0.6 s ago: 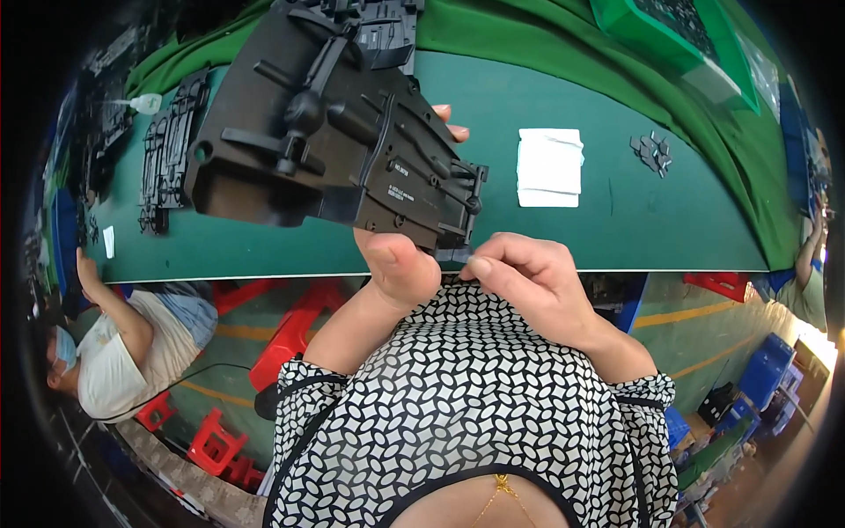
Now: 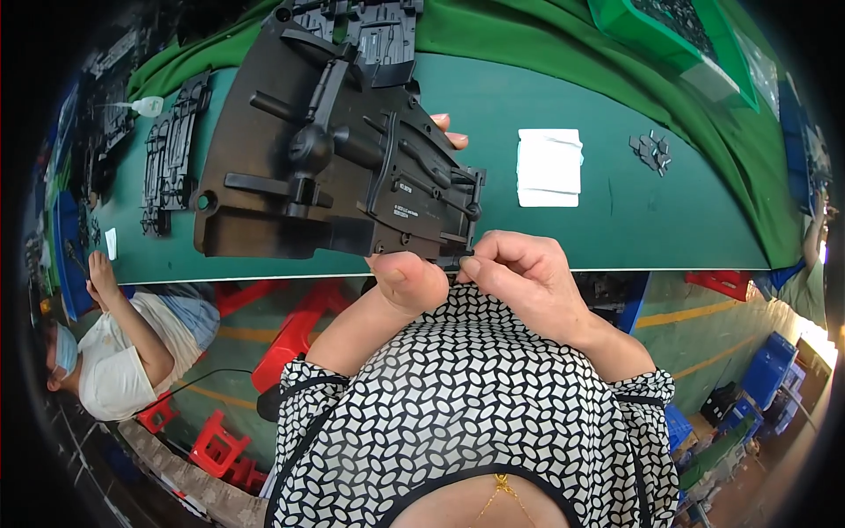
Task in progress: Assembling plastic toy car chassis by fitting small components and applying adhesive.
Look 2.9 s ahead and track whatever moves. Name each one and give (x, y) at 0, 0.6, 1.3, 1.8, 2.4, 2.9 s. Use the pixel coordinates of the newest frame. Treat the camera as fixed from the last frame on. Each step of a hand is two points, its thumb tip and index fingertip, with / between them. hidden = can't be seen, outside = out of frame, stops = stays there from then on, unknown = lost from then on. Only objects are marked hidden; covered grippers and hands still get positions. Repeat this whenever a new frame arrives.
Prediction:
black plastic toy car chassis: (350, 156) (262, 111) (291, 40) stops
black plastic toy car chassis: (185, 140) (185, 140) (180, 134) (286, 158) (418, 142) (420, 141)
left hand: (363, 282)/(399, 114) (203, 112)/(272, 81) (196, 140)/(170, 125) (272, 176)/(292, 143) (291, 160)/(321, 106) (313, 143)/(417, 93)
right hand: (475, 268)/(468, 278) (475, 267)/(472, 279) (470, 266)/(470, 273) (477, 214)/(452, 216) (495, 212)/(479, 230) (563, 222)/(565, 202)

